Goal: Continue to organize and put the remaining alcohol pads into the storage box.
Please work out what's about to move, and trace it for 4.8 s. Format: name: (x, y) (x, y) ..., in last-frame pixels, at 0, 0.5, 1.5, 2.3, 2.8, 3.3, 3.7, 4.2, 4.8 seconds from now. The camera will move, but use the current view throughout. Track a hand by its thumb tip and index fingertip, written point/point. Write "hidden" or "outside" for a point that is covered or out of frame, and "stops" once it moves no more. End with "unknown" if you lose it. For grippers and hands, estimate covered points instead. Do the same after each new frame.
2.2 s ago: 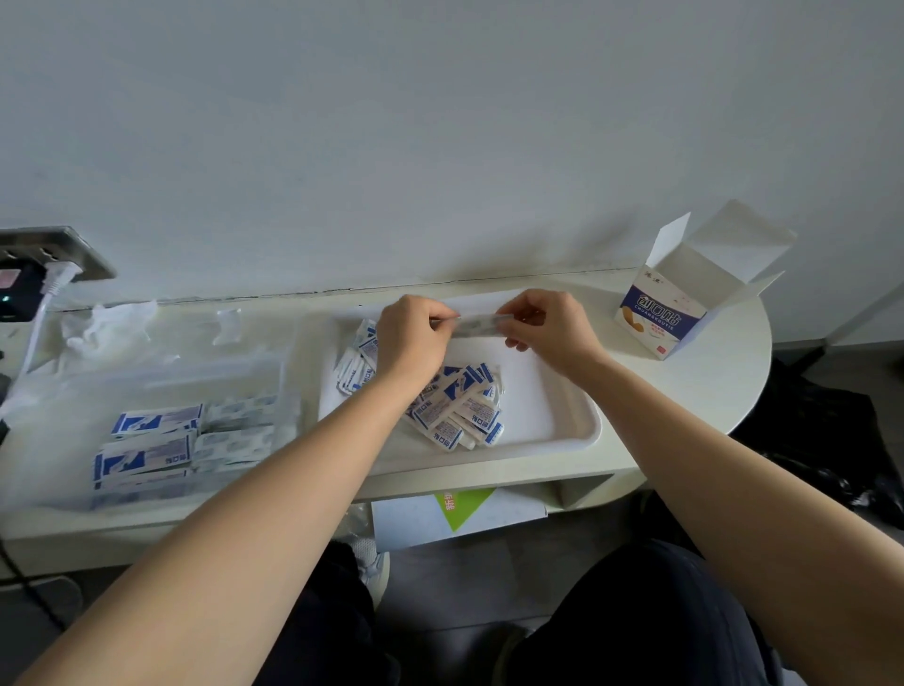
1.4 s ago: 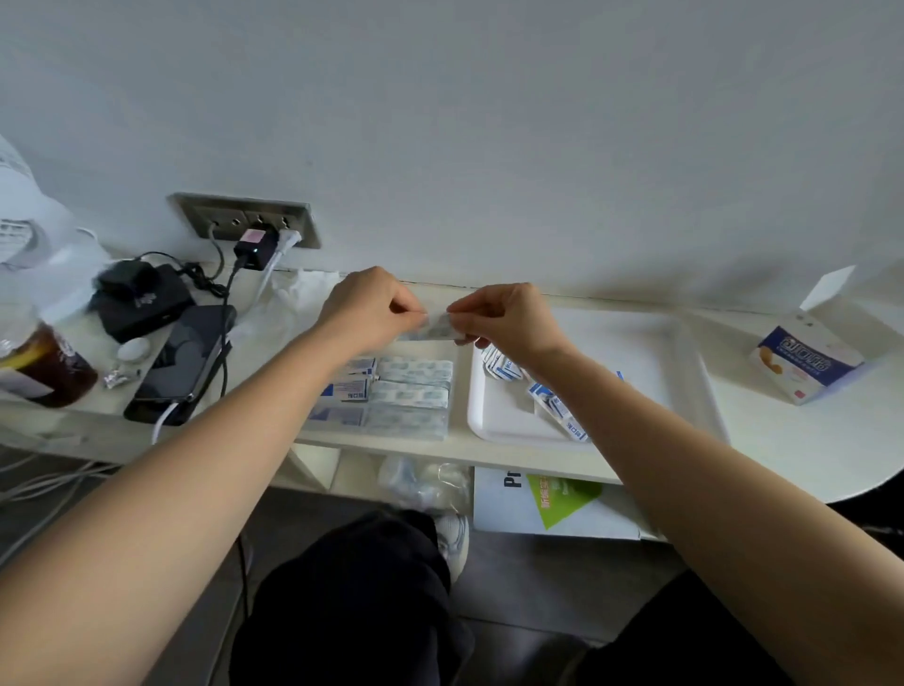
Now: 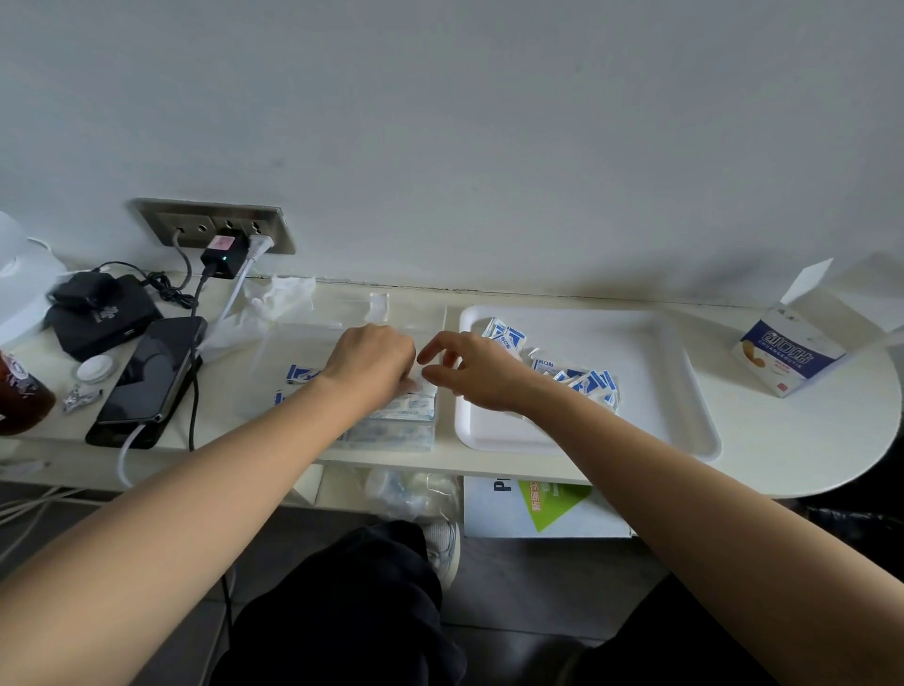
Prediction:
pale patterned stack of wrapped pads: (414, 382) (414, 380) (396, 374) stops
blue and white stack of wrapped pads: hidden hidden (569, 379) (598, 346) (598, 375) (585, 386) (614, 354) (610, 360) (586, 369)
left hand: (412, 372)/(398, 374) (416, 371)/(405, 364) (538, 392)/(543, 370) (546, 380)/(546, 341) (572, 396)/(562, 355) (572, 393)/(567, 359) (569, 398)/(562, 366) (550, 413)/(553, 385) (570, 390)/(558, 362)
right hand: (423, 367)/(420, 361) (447, 349)/(438, 341) (564, 397)/(575, 365) (632, 357)/(630, 355) (618, 380)/(616, 373) (596, 404)/(607, 399) (615, 373)/(623, 375) (613, 376)/(615, 376) (593, 389)/(597, 385)

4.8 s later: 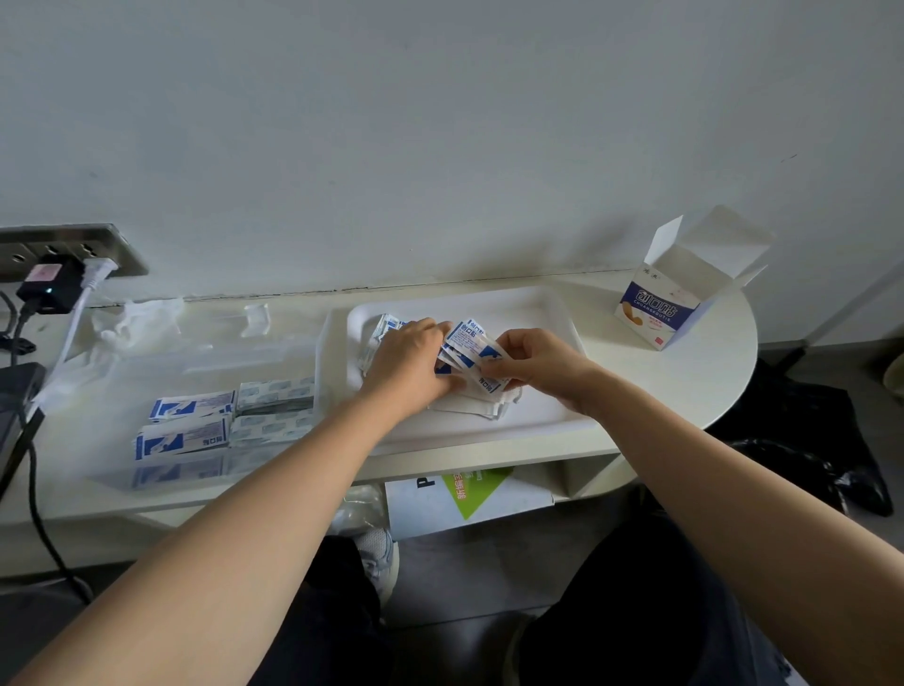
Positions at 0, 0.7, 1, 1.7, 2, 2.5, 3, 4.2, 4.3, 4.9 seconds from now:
blue and white stack of wrapped pads: (476, 354) (492, 318) (494, 324) (483, 296) (424, 293) (267, 312) (221, 341) (192, 396) (194, 397) (188, 408)
left hand: (464, 377)/(449, 351) (467, 328)/(466, 310) (473, 332)/(472, 309) (468, 297)/(467, 294) (397, 292)/(402, 285) (241, 304)/(250, 298) (202, 423)/(209, 395) (193, 395)/(198, 375) (184, 391)/(196, 377) (185, 398)/(196, 392)
right hand: (484, 372)/(488, 368) (514, 322)/(512, 317) (511, 331)/(508, 317) (511, 298)/(508, 290) (463, 286)/(448, 267) (320, 305)/(302, 292) (272, 333)/(264, 322) (217, 387)/(212, 383) (212, 386)/(213, 380) (241, 388)/(228, 393)

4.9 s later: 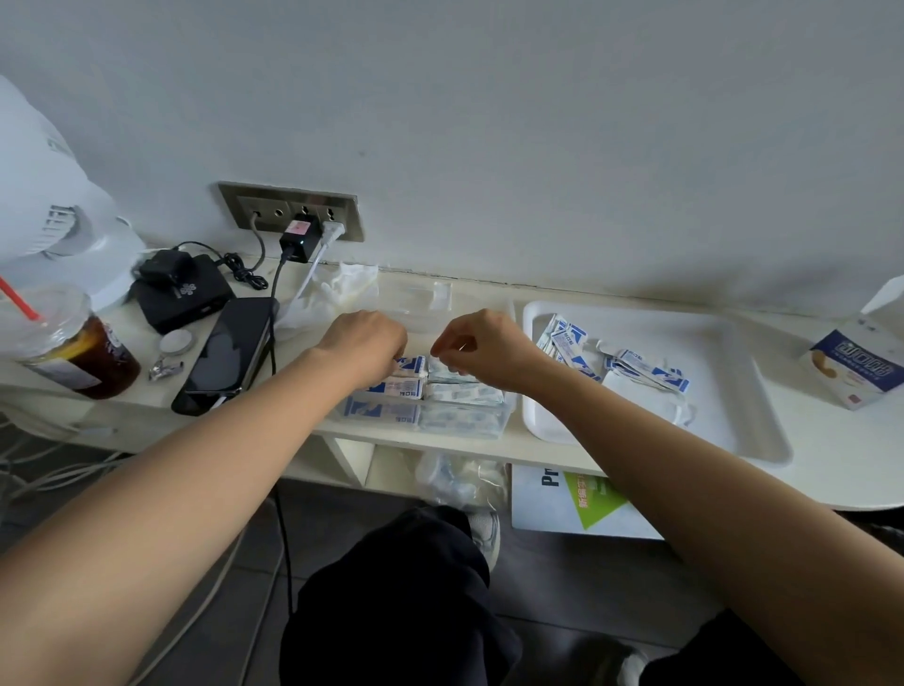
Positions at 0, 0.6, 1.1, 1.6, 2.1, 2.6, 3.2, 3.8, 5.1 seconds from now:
blue and white bunch of wrapped pads: hidden hidden (633, 382) (667, 371) (647, 384) (652, 382) (656, 361) (635, 365) (609, 337)
left hand: (391, 351)/(396, 348) (600, 369)/(609, 359) (605, 393)/(615, 374) (623, 424)/(629, 382) (627, 388)/(628, 386) (635, 377)/(632, 362) (664, 354)/(686, 348) (635, 355)/(653, 353) (623, 324)/(636, 324)
right hand: (448, 353)/(436, 354) (621, 398)/(628, 372) (646, 410)/(641, 395) (682, 373)/(667, 370) (659, 396)/(658, 393) (673, 391)/(666, 390) (668, 363)/(666, 358) (681, 342)/(670, 340) (656, 334)/(669, 345)

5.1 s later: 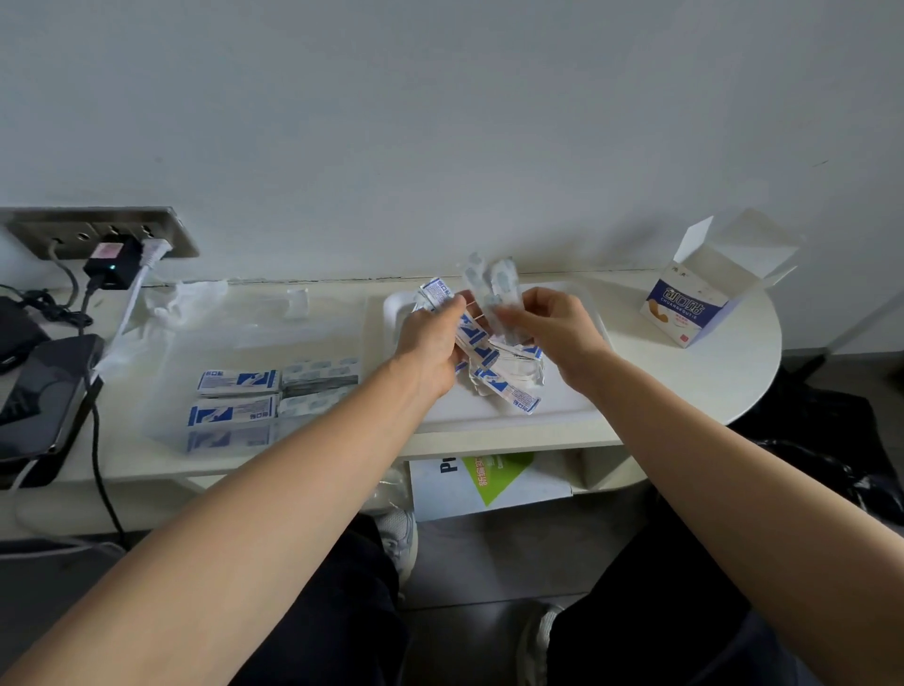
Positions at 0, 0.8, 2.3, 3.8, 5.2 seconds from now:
blue and white bunch of wrapped pads: (455, 320) (223, 299) (292, 357) (283, 337) (287, 351)
pale patterned wrapped pads: (492, 293) (298, 342) (316, 409) (314, 401) (314, 401)
left hand: (466, 305)/(477, 303) (273, 310)/(256, 321) (283, 401)/(280, 385) (284, 332)/(298, 335) (286, 336)/(298, 346)
right hand: (494, 310)/(508, 318) (297, 360)/(310, 345) (320, 392)/(311, 408) (302, 318)/(303, 317) (285, 329)/(309, 330)

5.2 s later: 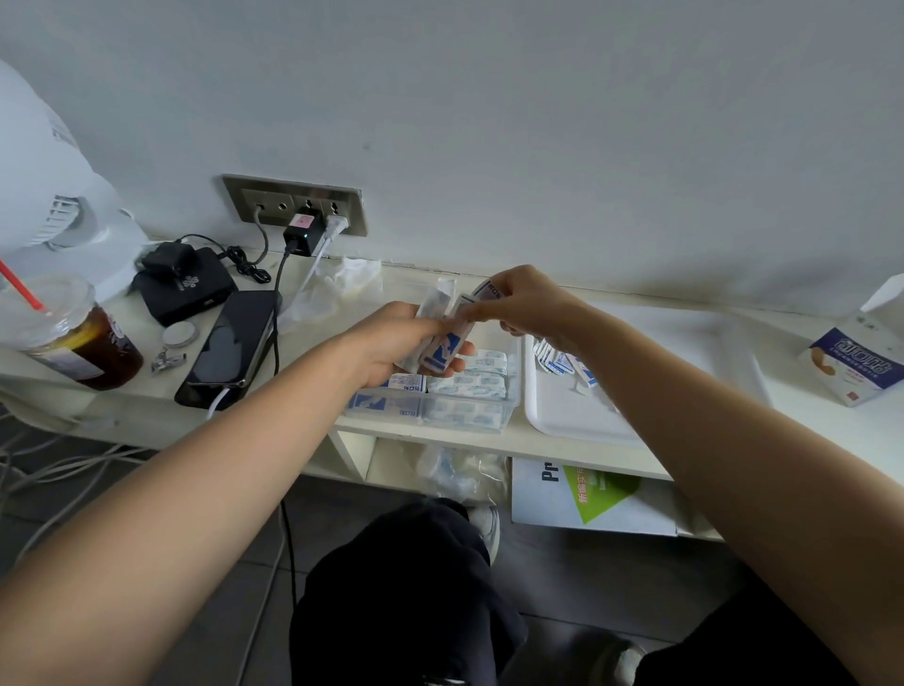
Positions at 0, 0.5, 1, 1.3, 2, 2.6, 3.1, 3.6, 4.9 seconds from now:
blue and white bunch of wrapped pads: (455, 334) (505, 309) (455, 319) (431, 303) (385, 311) (372, 378) (386, 379) stops
single pale wrapped pad: (428, 320) (474, 384) (467, 383) (467, 383) (467, 383) (467, 383) (467, 383) hidden hidden
left hand: (458, 320)/(463, 331) (473, 385)/(477, 378) (443, 327)/(442, 325) (409, 318)/(409, 317) (382, 324)/(382, 322) (338, 341)/(340, 339) (356, 309)/(358, 294) (608, 362)/(622, 353) (615, 384)/(608, 348)
right hand: (461, 314)/(476, 318) (519, 292)/(531, 295) (449, 301)/(461, 302) (436, 288)/(436, 306) (376, 306)/(379, 287) (378, 378)/(382, 382) (418, 309)/(417, 315) (628, 405)/(640, 381) (644, 382)/(640, 359)

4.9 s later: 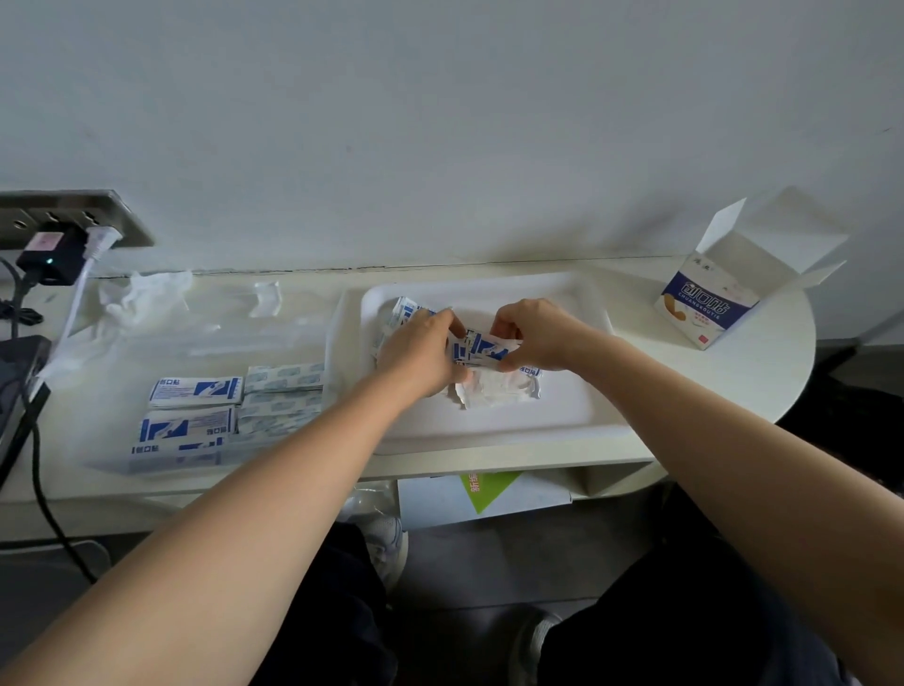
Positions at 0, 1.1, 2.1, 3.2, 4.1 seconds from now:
blue and white stack of wrapped pads: (483, 349) (506, 324) (527, 313) (534, 341) (504, 274)
left hand: (469, 372)/(459, 332) (477, 324)/(477, 321) (486, 314)/(509, 291) (516, 342)/(520, 331) (474, 265)/(492, 265)
right hand: (499, 364)/(495, 338) (509, 346)/(518, 333) (528, 323)/(527, 320) (546, 354)/(552, 336) (539, 280)/(539, 270)

